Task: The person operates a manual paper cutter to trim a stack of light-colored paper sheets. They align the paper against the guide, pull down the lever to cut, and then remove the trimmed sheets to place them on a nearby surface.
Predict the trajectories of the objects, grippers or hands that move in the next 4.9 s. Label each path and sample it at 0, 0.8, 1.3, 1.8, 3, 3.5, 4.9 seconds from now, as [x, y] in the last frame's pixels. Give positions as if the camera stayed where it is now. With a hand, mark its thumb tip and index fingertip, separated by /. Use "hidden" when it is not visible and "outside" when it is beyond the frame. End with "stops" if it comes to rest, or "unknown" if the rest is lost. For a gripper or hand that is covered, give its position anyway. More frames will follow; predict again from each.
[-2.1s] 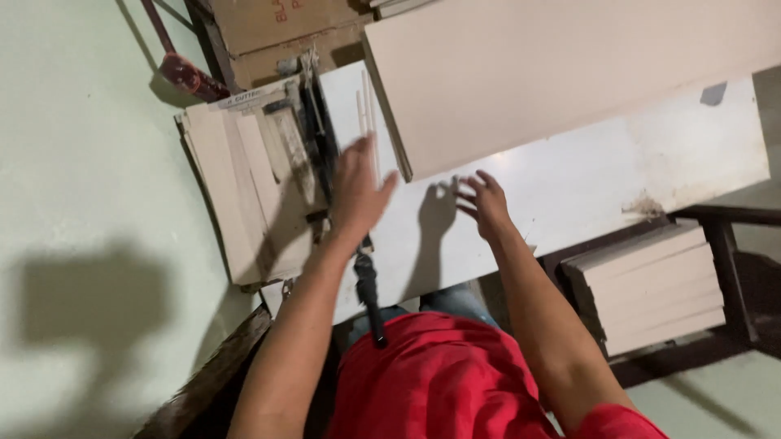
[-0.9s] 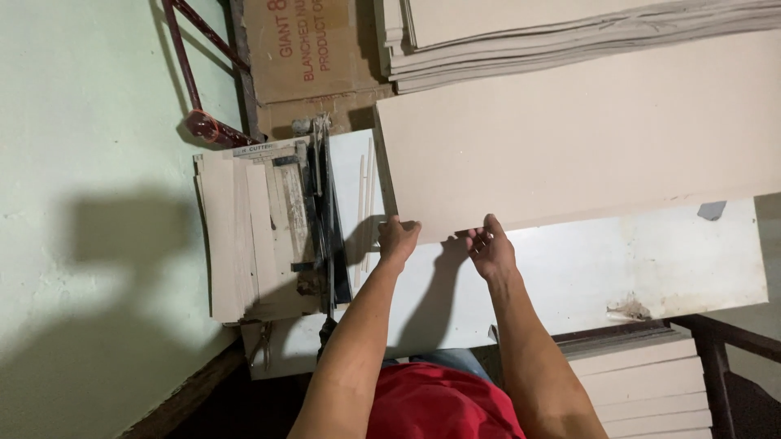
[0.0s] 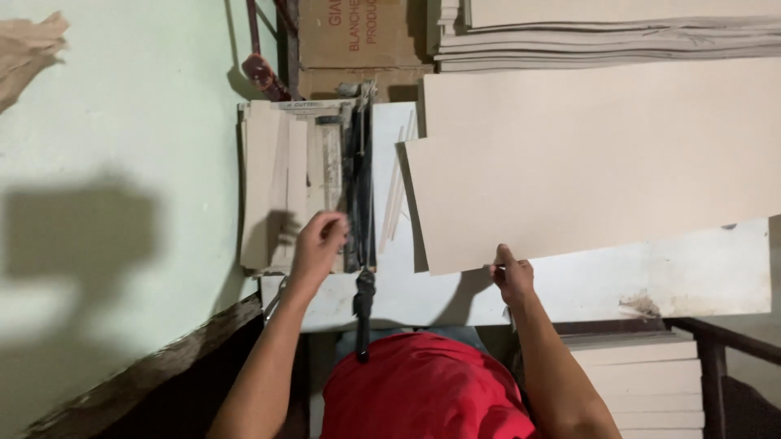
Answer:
large beige paper sheet: [598, 183] [529, 203] [521, 185] [510, 176] [515, 175] [515, 175] [508, 175]
narrow beige paper strip: hidden hidden hidden hidden [369, 166] [371, 170] [304, 177]
left hand: [344, 223]/[347, 220] [338, 292]/[332, 285] [344, 264]/[344, 266] [368, 219]/[363, 175] [368, 204]/[362, 180] [359, 227]/[369, 227] [373, 232]/[365, 183]
right hand: [501, 243]/[505, 256] [435, 254]/[430, 269] [431, 243]/[425, 257] [428, 236]/[423, 249] [354, 294]/[387, 264] [453, 231]/[468, 241] [438, 235]/[434, 248]

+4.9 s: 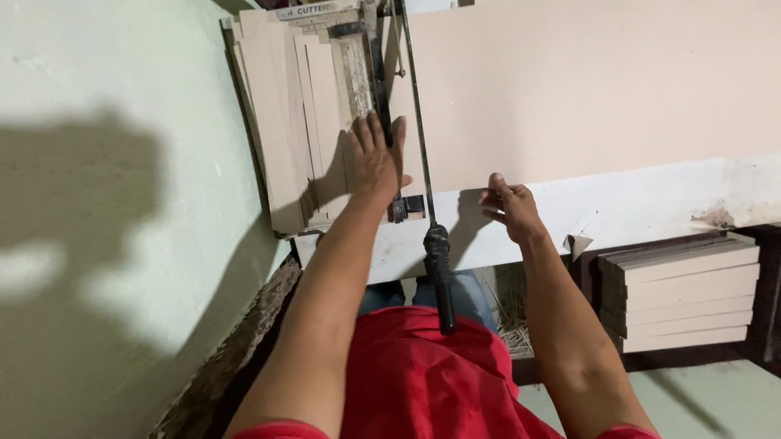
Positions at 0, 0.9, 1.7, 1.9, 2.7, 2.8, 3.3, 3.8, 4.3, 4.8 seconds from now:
large beige paper sheet: [586, 91] [625, 92] [640, 86] [643, 100] [623, 96] [619, 97] [624, 93] [624, 93] [624, 93] [641, 99]
black-handled paper cutter lever: [427, 183] [423, 157] [427, 182] [427, 182] [427, 182] [427, 182] [424, 169] [419, 163] [424, 179] [421, 179]
narrow beige paper strip: hidden [405, 103] [332, 123] [329, 120] stops
narrow beige paper strip: hidden hidden hidden hidden hidden hidden hidden [399, 104] [406, 111] [376, 141]
left hand: [416, 181]/[400, 121] [403, 181]/[393, 121] [355, 222]/[357, 212] [352, 207]/[360, 195] [412, 181]/[397, 120] [413, 185]/[398, 123] [405, 186]/[397, 121] [406, 184]/[398, 120] [409, 179]/[408, 131] [382, 230]/[378, 230]
right hand: [492, 176]/[487, 190] [428, 257]/[434, 218] [524, 178]/[523, 190] [523, 197]/[521, 206] [488, 187]/[492, 198] [487, 185]/[491, 196] [417, 278]/[444, 229] [426, 262]/[444, 225] [419, 278]/[450, 226] [523, 174]/[527, 190]

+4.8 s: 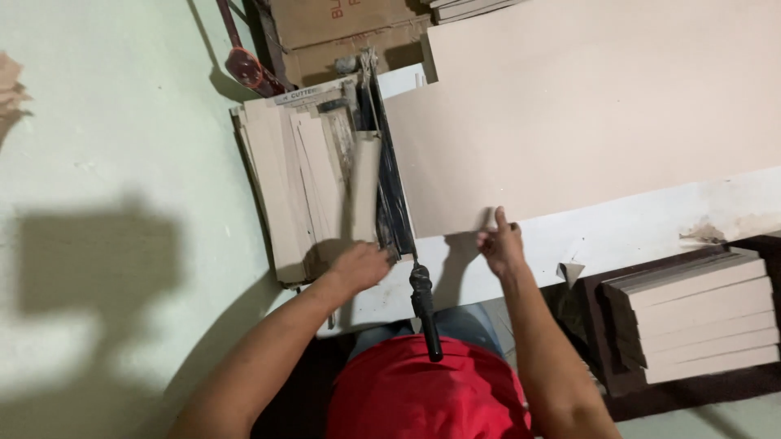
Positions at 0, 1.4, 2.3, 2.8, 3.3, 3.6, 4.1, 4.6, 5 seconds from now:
large beige paper sheet: [586, 134] [575, 127] [596, 129] [570, 140] [572, 130] [572, 130] [572, 130] [572, 130] [556, 138]
black-handled paper cutter lever: [409, 222] [406, 205] [407, 221] [407, 221] [407, 221] [407, 206] [408, 214] [408, 221] [408, 221]
narrow beige paper strip: [365, 193] [324, 179] hidden hidden hidden hidden hidden hidden hidden
narrow beige paper strip: hidden [383, 160] [352, 188] [329, 178] [329, 178] [329, 178] [329, 178] hidden hidden
narrow beige paper strip: hidden hidden hidden hidden hidden [385, 160] [388, 159] [341, 180] [326, 180]
left hand: [378, 272]/[374, 273] [391, 224]/[380, 171] [384, 263]/[377, 268] [381, 233]/[376, 201] [394, 227]/[380, 171] [396, 227]/[382, 171] [398, 227]/[390, 179] [378, 258]/[372, 260] [381, 224]/[380, 201]
right hand: [499, 209]/[509, 223] [420, 293]/[426, 256] [507, 208]/[508, 220] [476, 224]/[479, 234] [430, 245]/[434, 231] [419, 296]/[426, 256] [409, 308]/[434, 258] [505, 205]/[517, 221] [482, 223]/[481, 235]

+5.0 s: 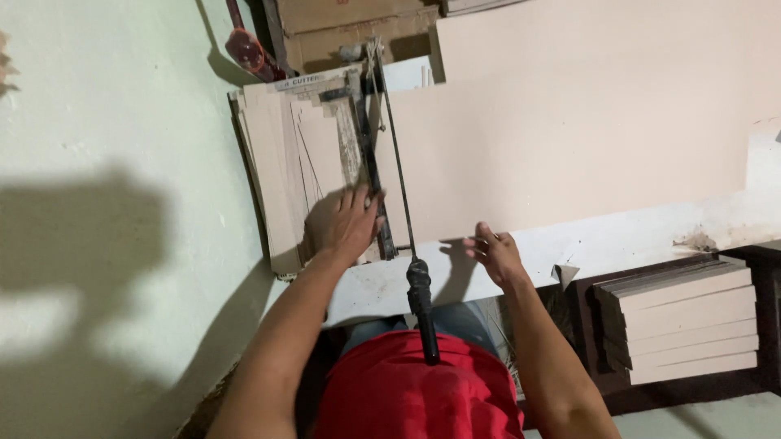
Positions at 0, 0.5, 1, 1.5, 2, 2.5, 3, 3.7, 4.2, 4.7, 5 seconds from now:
large beige paper sheet: [561, 144] [556, 139] [556, 139] [573, 138] [554, 149] [552, 142] [552, 142] [555, 141] [555, 157] [543, 137] [543, 137]
black-handled paper cutter lever: [408, 219] [408, 219] [407, 203] [412, 222] [412, 222] [411, 217] [412, 213] [408, 220] [408, 220] [408, 220] [407, 212]
narrow beige paper strip: hidden hidden [386, 154] [377, 178] [328, 172] [328, 172] [328, 172] [328, 172] hidden hidden hidden
narrow beige paper strip: hidden hidden hidden hidden hidden hidden [394, 155] [387, 164] [343, 186] [334, 171] [334, 171]
left hand: [381, 222]/[381, 197] [411, 224]/[382, 166] [394, 223]/[382, 168] [389, 250]/[383, 261] [379, 223]/[381, 195] [394, 225]/[376, 173] [404, 223]/[390, 169] [394, 229]/[407, 222] [358, 266]/[356, 272] [395, 216]/[383, 162] [393, 217]/[381, 159]
right hand: [482, 225]/[480, 237] [434, 253]/[437, 235] [414, 296]/[424, 256] [495, 221]/[508, 225] [483, 223]/[482, 229] [414, 279]/[431, 243] [408, 303]/[433, 260] [503, 214]/[504, 222] [489, 229]/[489, 241] [470, 216]/[468, 236] [386, 314]/[419, 255]

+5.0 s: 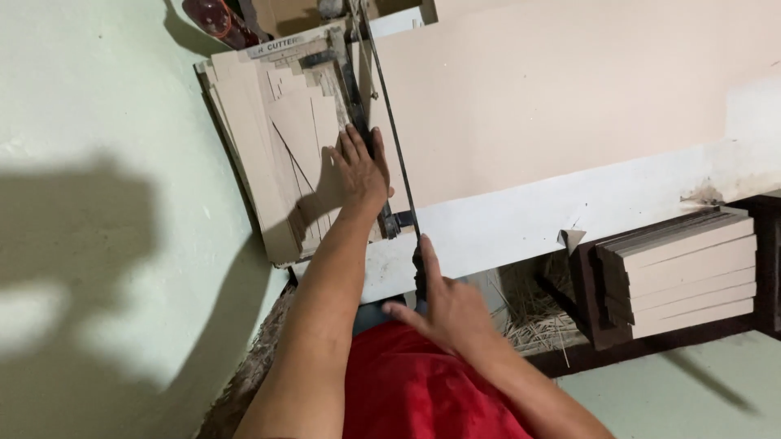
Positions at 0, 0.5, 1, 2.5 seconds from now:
large beige paper sheet: [552, 98] [552, 98] [568, 102] [554, 102]
narrow beige paper strip: hidden [381, 116] [327, 152] [321, 149]
left hand: [391, 193]/[374, 131] [393, 183]/[400, 142] [365, 232]/[365, 235] [374, 166]/[387, 172]
right hand: [394, 302]/[425, 235] [417, 294]/[444, 238] [522, 173]/[526, 183] [451, 259]/[446, 224]

